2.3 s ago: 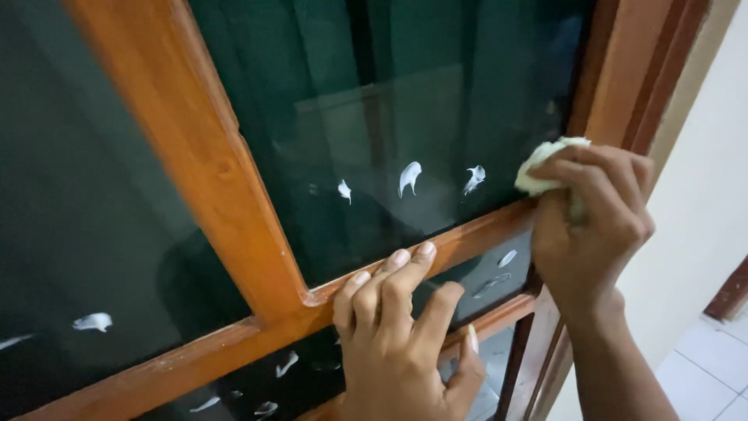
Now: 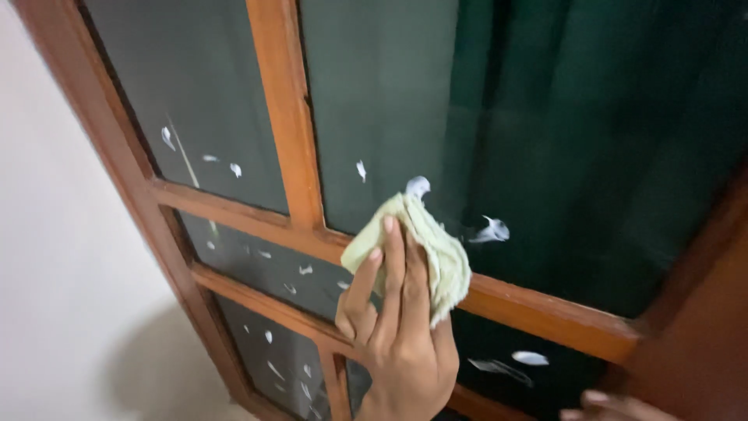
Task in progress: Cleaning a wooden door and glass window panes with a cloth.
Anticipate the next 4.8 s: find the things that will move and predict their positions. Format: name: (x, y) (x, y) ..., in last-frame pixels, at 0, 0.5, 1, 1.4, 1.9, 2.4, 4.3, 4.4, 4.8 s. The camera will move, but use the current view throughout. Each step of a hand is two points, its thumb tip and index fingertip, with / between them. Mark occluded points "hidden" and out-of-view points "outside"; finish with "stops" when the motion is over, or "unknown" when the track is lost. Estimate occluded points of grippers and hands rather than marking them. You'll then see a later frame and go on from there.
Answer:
pale green cleaning cloth: (411, 255) (479, 234) (503, 254) (521, 285) (433, 243) (350, 179) (323, 204) (402, 228) (337, 191)
left hand: (433, 290)/(416, 244) (481, 262)/(452, 212) (512, 273)/(503, 244) (513, 308)/(512, 267) (435, 277)/(423, 224) (377, 226)/(362, 180) (344, 223)/(332, 201) (406, 242)/(393, 218) (364, 211)/(345, 185)

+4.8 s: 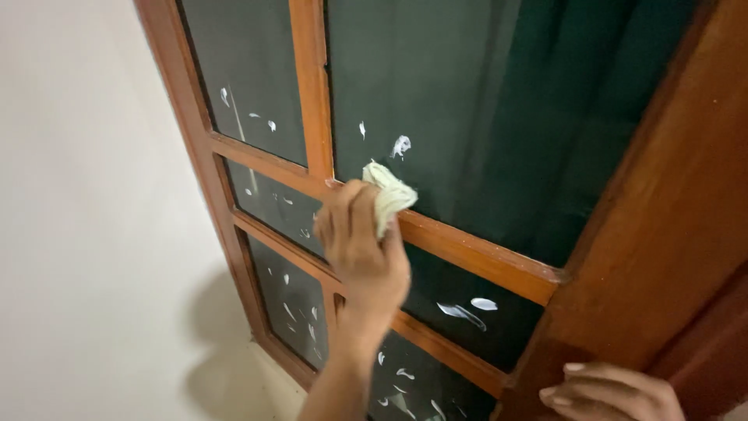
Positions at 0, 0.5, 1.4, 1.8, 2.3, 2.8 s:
pale green cleaning cloth: (385, 196) (377, 212) (513, 260) (548, 281) (587, 292) (574, 271)
left hand: (410, 219)/(393, 191) (400, 238)/(378, 202) (515, 287)/(519, 240) (527, 303)/(559, 264) (565, 314)/(579, 275) (569, 300)/(576, 266)
right hand: (567, 402)/(555, 391) (576, 394)/(560, 382) (571, 399)/(569, 393) (589, 410)/(582, 402) (605, 418)/(595, 409) (598, 409)/(590, 395)

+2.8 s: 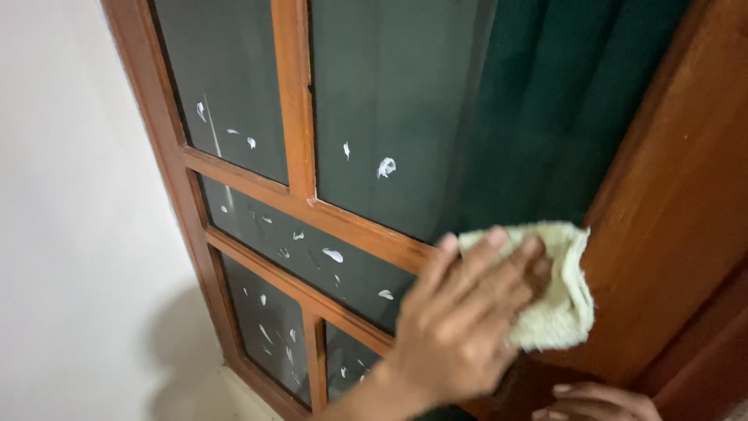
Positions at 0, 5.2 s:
pale green cleaning cloth: (533, 283) (430, 277)
left hand: (529, 312)/(534, 278) (421, 305)/(416, 257)

